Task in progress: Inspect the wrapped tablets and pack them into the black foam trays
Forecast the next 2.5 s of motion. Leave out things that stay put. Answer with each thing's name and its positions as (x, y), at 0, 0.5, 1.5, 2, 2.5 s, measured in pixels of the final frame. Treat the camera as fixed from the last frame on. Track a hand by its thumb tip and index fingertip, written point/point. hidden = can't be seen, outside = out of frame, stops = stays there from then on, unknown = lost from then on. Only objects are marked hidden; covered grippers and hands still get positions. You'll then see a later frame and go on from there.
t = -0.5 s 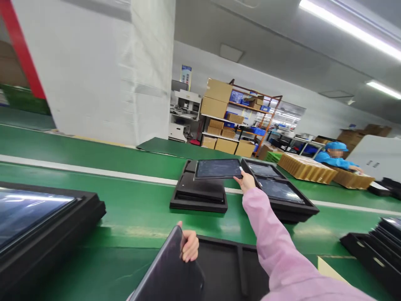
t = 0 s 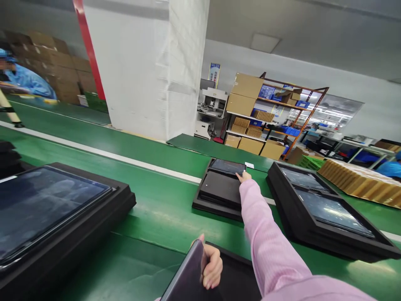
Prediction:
grey tablet in clear wrap: (187, 278) (188, 278) (188, 284) (184, 286) (187, 288)
dark-screened wrapped tablet: (242, 172) (231, 169) (235, 171) stops

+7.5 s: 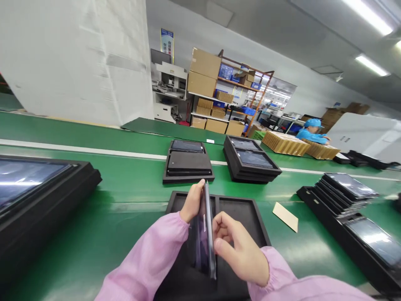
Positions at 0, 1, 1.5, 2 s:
grey tablet in clear wrap: (206, 230) (220, 231) (213, 224) (214, 221)
right hand: (207, 239)/(211, 235) (237, 219)/(226, 213) (230, 221)/(230, 223) unknown

